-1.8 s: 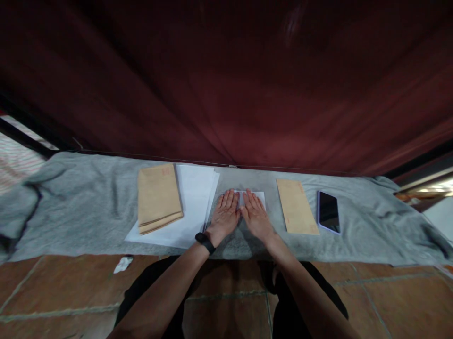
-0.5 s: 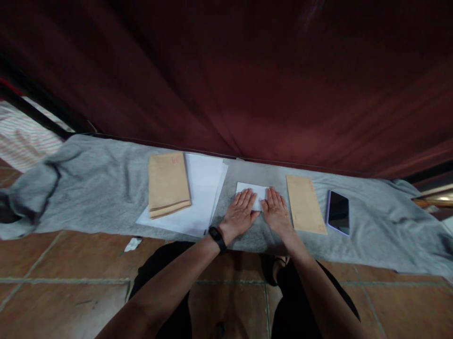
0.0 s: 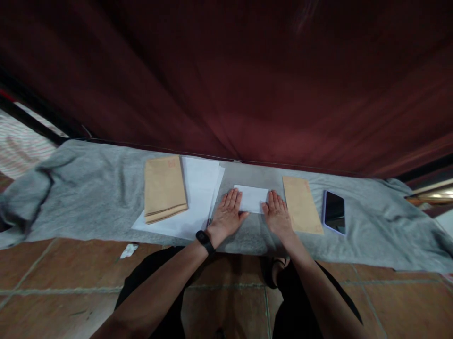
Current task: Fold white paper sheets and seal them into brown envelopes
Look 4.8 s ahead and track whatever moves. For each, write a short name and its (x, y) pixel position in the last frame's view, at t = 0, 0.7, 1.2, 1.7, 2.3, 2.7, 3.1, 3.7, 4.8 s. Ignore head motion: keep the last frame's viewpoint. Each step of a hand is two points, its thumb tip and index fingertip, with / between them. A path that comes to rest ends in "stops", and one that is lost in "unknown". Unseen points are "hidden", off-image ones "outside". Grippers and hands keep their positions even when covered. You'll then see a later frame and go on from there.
folded white paper: (251, 200) (253, 200) (252, 201) (247, 184) (252, 203) (254, 202) (253, 202) stops
left hand: (247, 213)/(240, 194) (248, 214)/(241, 193) (251, 216)/(242, 195) (243, 189)/(254, 195) (235, 204)/(234, 189) (246, 202)/(247, 193) (256, 210)/(249, 193) (249, 207)/(240, 191) (244, 207)/(237, 191)
right hand: (265, 206)/(270, 194) (271, 198)/(269, 200) (266, 203)/(267, 209) (269, 194)/(264, 194) (269, 200)/(274, 188) (246, 212)/(245, 198) (251, 211)/(251, 196) (261, 211)/(267, 198) (257, 210)/(261, 196)

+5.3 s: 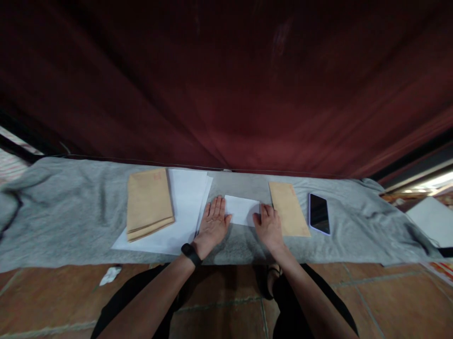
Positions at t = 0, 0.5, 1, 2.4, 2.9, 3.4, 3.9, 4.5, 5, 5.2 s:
folded white paper: (241, 211) (243, 211) (243, 210) (240, 211) (239, 213) (238, 211) (239, 216) (232, 215) (236, 212) (235, 212)
right hand: (256, 215)/(260, 205) (259, 212)/(258, 212) (258, 209)/(259, 206) (239, 219)/(242, 205) (244, 217)/(252, 204) (246, 217)/(251, 204) (253, 221)/(249, 216) (242, 215)/(239, 203) (236, 223)/(232, 208) (238, 223)/(236, 208)

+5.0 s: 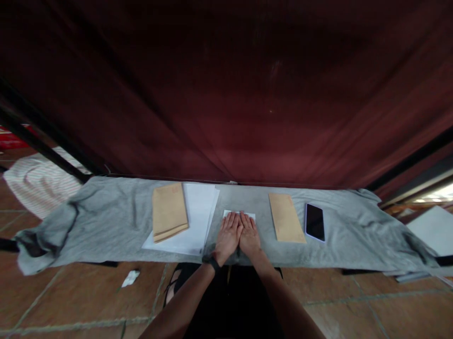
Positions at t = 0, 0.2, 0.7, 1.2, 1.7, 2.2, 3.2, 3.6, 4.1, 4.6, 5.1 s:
folded white paper: (239, 219) (238, 220) (240, 222) (237, 221) (240, 220) (239, 221) (241, 221) (241, 222) (240, 223) (238, 222) (238, 204)
left hand: (238, 227)/(238, 215) (241, 227)/(235, 214) (234, 228)/(227, 215) (230, 229)/(228, 215) (241, 227)/(240, 215) (237, 228)/(231, 214) (232, 233)/(229, 219) (239, 231)/(235, 217) (232, 228)/(225, 216) (230, 231)/(226, 218) (218, 220)/(210, 206)
right hand: (239, 229)/(236, 216) (241, 229)/(239, 216) (252, 230)/(254, 217) (236, 227)/(236, 216) (246, 228)/(246, 215) (245, 228)/(246, 216) (238, 239)/(236, 226) (244, 241)/(246, 226) (244, 241)/(246, 226) (248, 223)/(246, 213) (253, 208)/(249, 207)

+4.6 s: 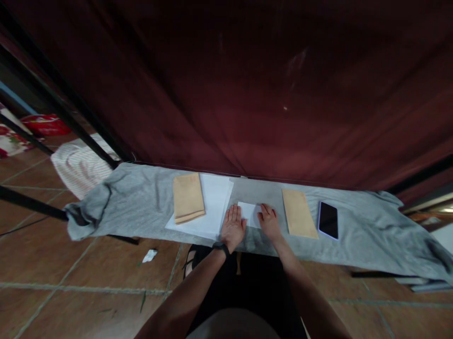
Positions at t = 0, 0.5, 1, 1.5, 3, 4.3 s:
folded white paper: (250, 214) (251, 197) (257, 216) stops
brown envelope: (188, 195) (188, 195) (188, 195) (188, 195) hidden (221, 225)
left hand: (244, 221)/(239, 208) (234, 209)/(227, 195) (255, 230)/(253, 217) (253, 228)/(254, 213) unknown
right hand: (261, 214)/(259, 206) (267, 200)/(263, 199) (267, 233)/(259, 228) (252, 220)/(249, 211) (258, 225)/(263, 212) (242, 236)/(238, 235)

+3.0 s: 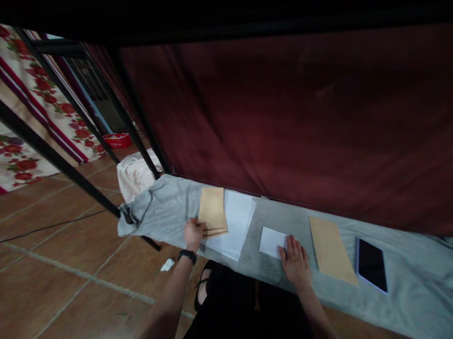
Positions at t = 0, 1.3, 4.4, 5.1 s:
brown envelope: hidden (246, 244) (273, 279) (269, 267)
right hand: (282, 252)/(288, 238) (267, 260)/(262, 258) unknown

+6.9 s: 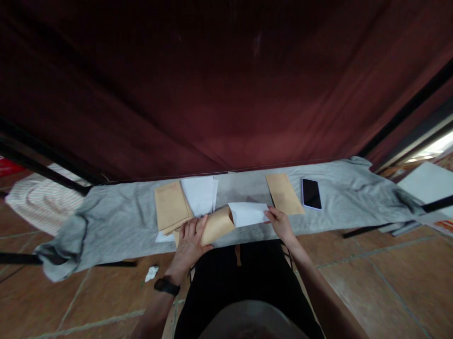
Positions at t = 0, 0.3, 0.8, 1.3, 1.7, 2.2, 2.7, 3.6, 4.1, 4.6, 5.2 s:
brown envelope: (207, 229) (208, 229) (213, 227) (220, 224) (222, 224) (221, 226) (223, 225) (237, 203) (241, 203) (238, 201) (236, 202)
left hand: (209, 242)/(206, 217) (209, 243)/(207, 217) (214, 240)/(211, 214) (219, 235)/(217, 211) (220, 234)/(219, 211) (220, 235)/(219, 213) (222, 234)/(220, 212) (246, 226)/(245, 228) (246, 224)/(244, 221) (233, 217)/(233, 216) (237, 194)/(240, 190)
right hand: (264, 212)/(262, 213) (263, 214)/(262, 218) (255, 214)/(255, 222) (243, 218)/(242, 226) (246, 218)/(244, 226) (248, 220)/(246, 222) (250, 221)/(251, 220) (257, 218)/(256, 220) (258, 219)/(257, 220) unknown

